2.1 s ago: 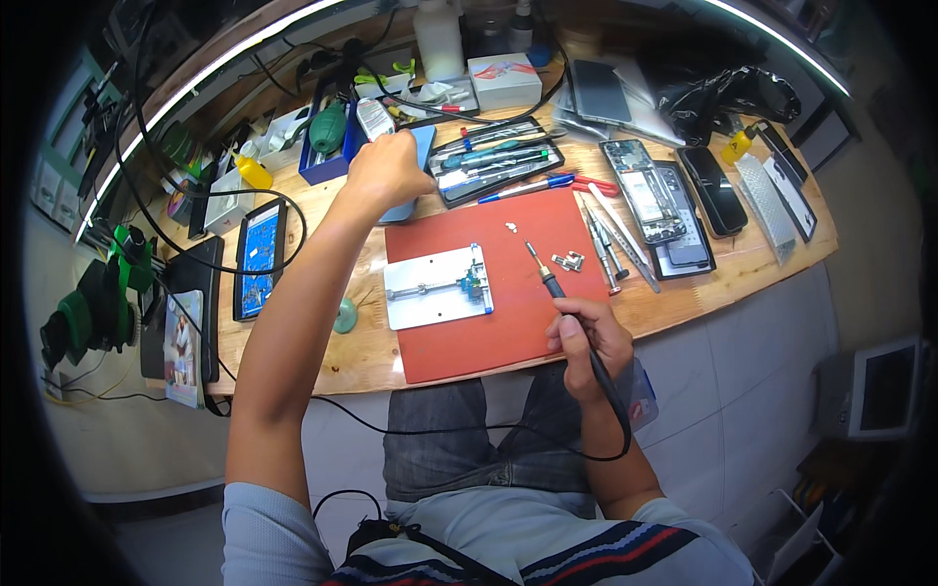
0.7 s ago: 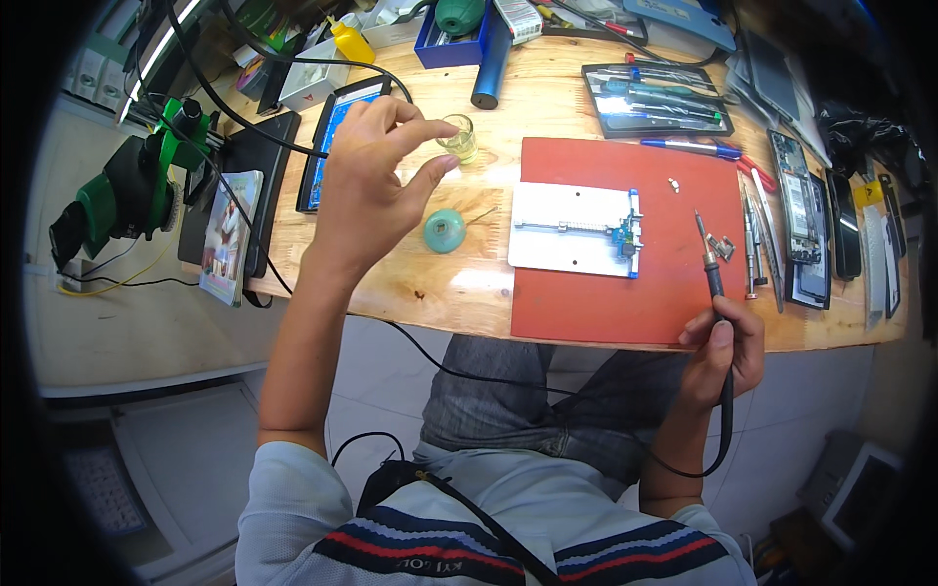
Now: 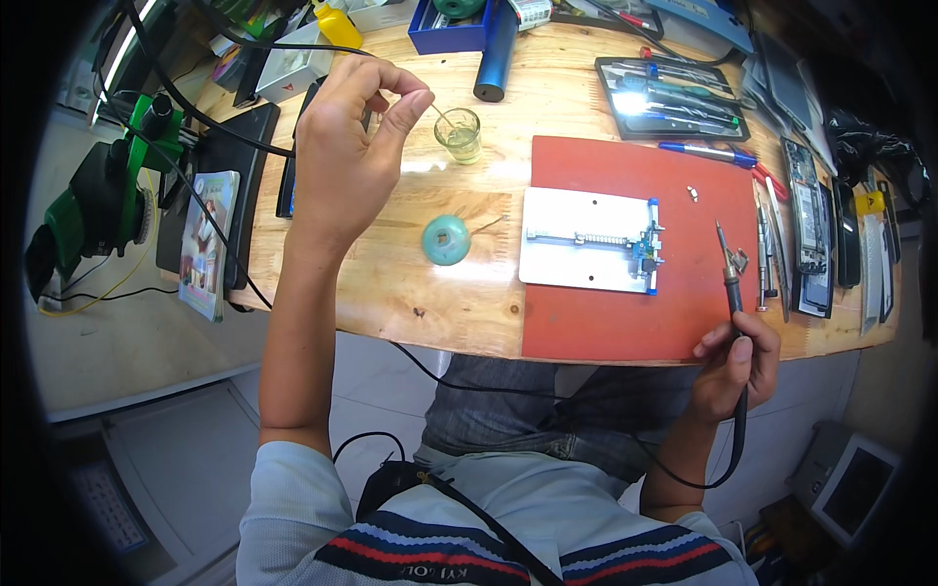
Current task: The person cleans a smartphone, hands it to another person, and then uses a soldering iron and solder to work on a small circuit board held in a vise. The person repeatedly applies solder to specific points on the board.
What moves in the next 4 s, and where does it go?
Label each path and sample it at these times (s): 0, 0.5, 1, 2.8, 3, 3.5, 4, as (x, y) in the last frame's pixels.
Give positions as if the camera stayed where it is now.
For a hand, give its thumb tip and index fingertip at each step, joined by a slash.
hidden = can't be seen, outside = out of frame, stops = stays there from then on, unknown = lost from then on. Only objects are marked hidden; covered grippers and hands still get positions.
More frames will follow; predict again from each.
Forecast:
thin wooden toothpick: (441, 116) (448, 121) (416, 119) (631, 231) (632, 230) (638, 226) (637, 235)
left hand: (428, 98)/(412, 95) (438, 109)/(423, 103) (387, 106)/(367, 123) (609, 215)/(590, 208) (609, 214)/(591, 207) (613, 211)/(596, 201) (614, 230)/(584, 219)
right hand: (744, 343)/(740, 312) (742, 345)/(738, 316) (748, 344)/(756, 302) (736, 292)/(729, 290) (736, 290)/(729, 288) stops

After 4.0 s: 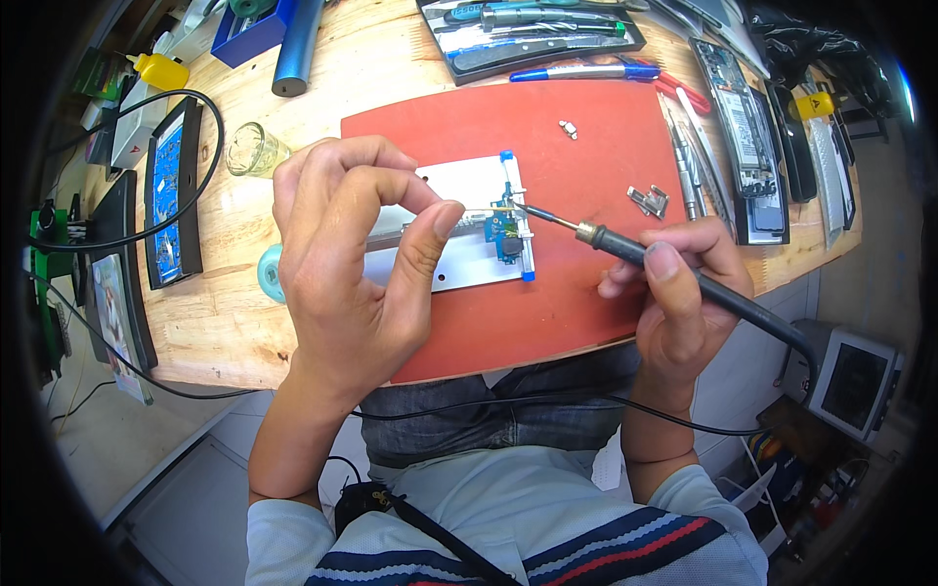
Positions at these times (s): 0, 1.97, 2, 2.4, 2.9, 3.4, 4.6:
black-handled soldering iron: (642, 255) (665, 259) (666, 258) (664, 251) (665, 252) (666, 251) (655, 261)
thin wooden toothpick: (488, 209) (260, 160) (261, 159) (242, 146) (253, 153) (246, 146) hidden
left hand: (454, 213)/(411, 209) (238, 166)/(220, 175) (237, 165)/(220, 174) (220, 155)/(203, 171) (232, 162)/(213, 173) (227, 157)/(208, 171) (193, 169)/(186, 180)
right hand: (660, 247)/(653, 242) (693, 249)/(680, 246) (692, 248)/(679, 247) (690, 245)/(679, 241) (688, 244)/(677, 240) (691, 245)/(680, 241) (659, 248)/(656, 244)

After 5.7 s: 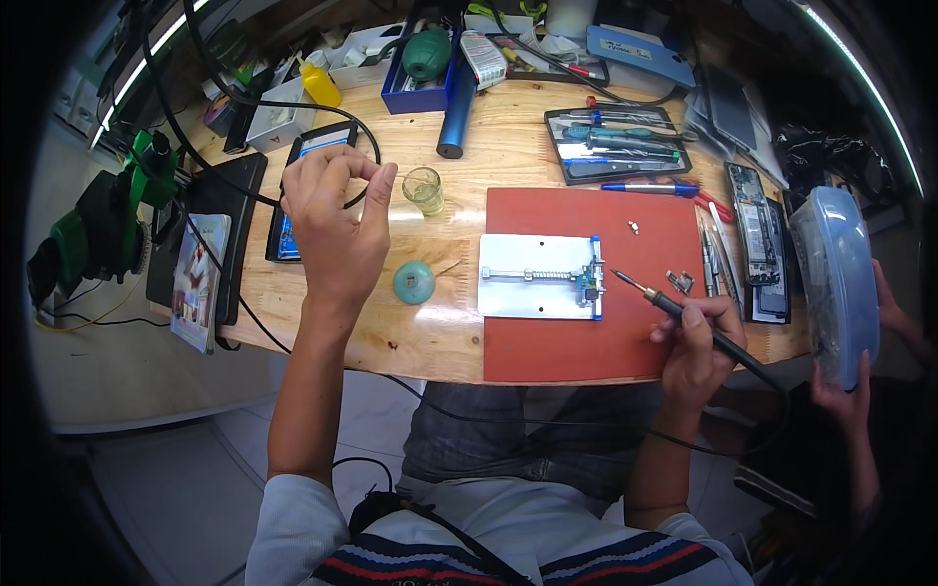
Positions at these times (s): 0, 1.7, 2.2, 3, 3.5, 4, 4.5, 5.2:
thin wooden toothpick: hidden hidden hidden (371, 190) (561, 268) (570, 270) hidden hidden
left hand: (392, 169)/(374, 179) (288, 170)/(299, 167) (289, 170)/(297, 174) (330, 184)/(332, 193) (544, 259)/(524, 261) (551, 260)/(533, 260) unknown
right hand: (691, 305)/(689, 307) (650, 300)/(647, 301) (650, 299)/(647, 300) (672, 304)/(668, 305) (692, 309)/(687, 308) (687, 310)/(680, 306) (681, 307)/(678, 308) (681, 303)/(681, 305)

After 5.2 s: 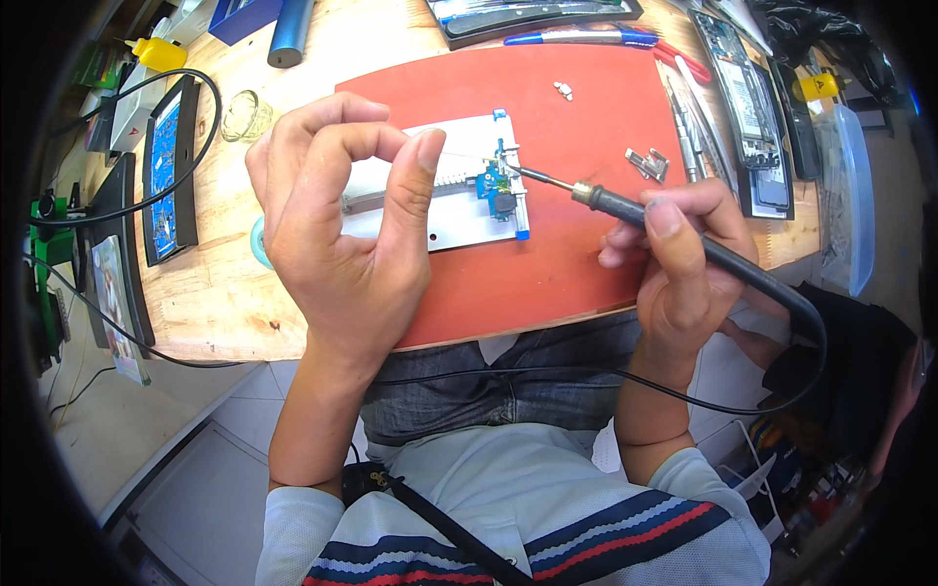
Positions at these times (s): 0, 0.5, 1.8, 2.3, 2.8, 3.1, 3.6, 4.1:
thin wooden toothpick: hidden (466, 151) (470, 152) (480, 153) (469, 148) (468, 146) (467, 147) (426, 143)

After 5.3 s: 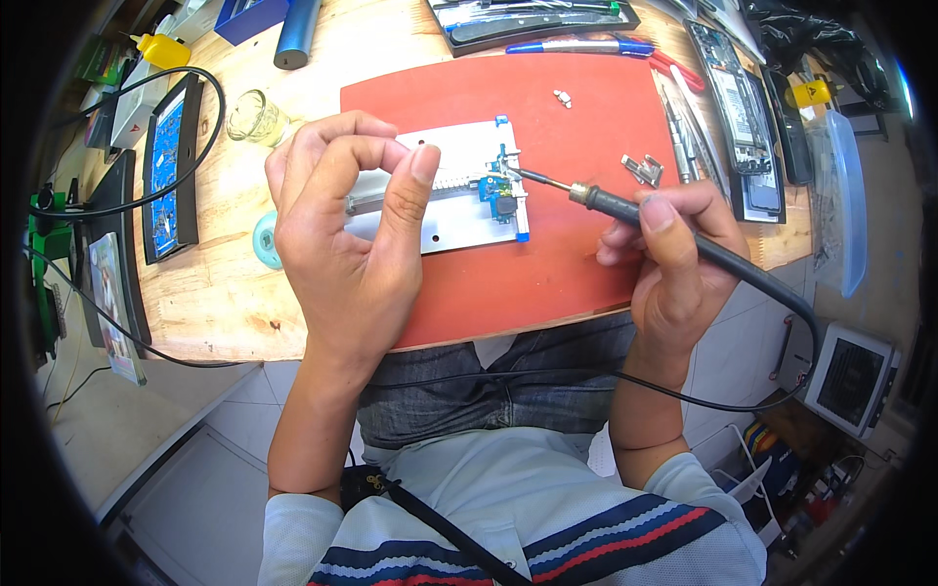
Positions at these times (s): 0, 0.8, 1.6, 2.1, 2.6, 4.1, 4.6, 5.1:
black-handled soldering iron: (640, 218) (642, 226) (637, 222) (639, 222) (659, 219) (707, 190) (487, 39) (592, 37)
thin wooden toothpick: (462, 170) (463, 174) (452, 162) (453, 160) (176, 129) hidden hidden hidden
teal solder wire spool: (267, 240) (267, 240) (267, 240) (267, 240) (267, 240) (287, 283) (265, 284) (239, 286)
left hand: (431, 160)/(404, 169) (433, 156)/(405, 169) (415, 149)/(388, 163) (415, 150)/(387, 164) (166, 125)/(153, 151) (290, 291)/(285, 246) (276, 253)/(280, 223) (282, 244)/(282, 233)
right hand: (650, 201)/(649, 204) (656, 206)/(652, 211) (644, 201)/(645, 206) (650, 202)/(648, 207) (669, 199)/(665, 200) (733, 174)/(708, 175) (414, 43)/(430, 54) (622, 11)/(589, 15)

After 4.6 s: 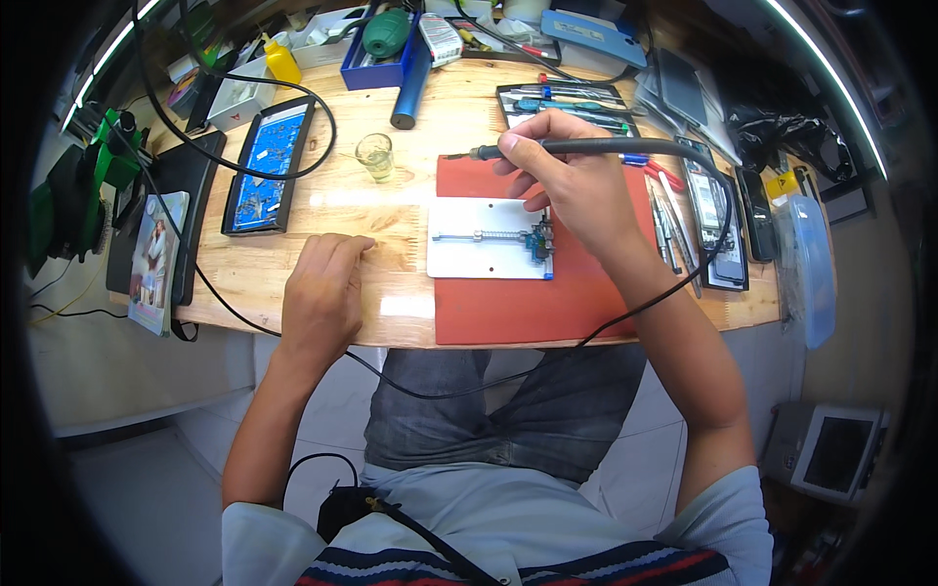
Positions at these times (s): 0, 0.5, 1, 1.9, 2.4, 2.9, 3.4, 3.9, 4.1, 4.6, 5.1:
black-handled soldering iron: (545, 146) (606, 153) (639, 232) (605, 287) (639, 301) (629, 302) (620, 304) (614, 306) stops
teal solder wire spool: (352, 275) (341, 265) (450, 235) (404, 200) (456, 280) (476, 280) (493, 287) stops
metal vise holding a small circuit board: (490, 237) (490, 237) (490, 237) (492, 227) (496, 219) stops
left hand: (353, 262)/(365, 238) (380, 247)/(378, 241) (493, 221)/(486, 221) (433, 189)/(422, 197) (484, 261)/(476, 262) (492, 263)/(495, 257) (510, 268)/(512, 259) stops
right hand: (503, 139)/(508, 148) (625, 137)/(606, 139) (616, 240)/(615, 217) (567, 315)/(585, 280) (634, 300)/(638, 286) (618, 298)/(629, 291) (608, 301)/(620, 290) (595, 301)/(610, 291) stops

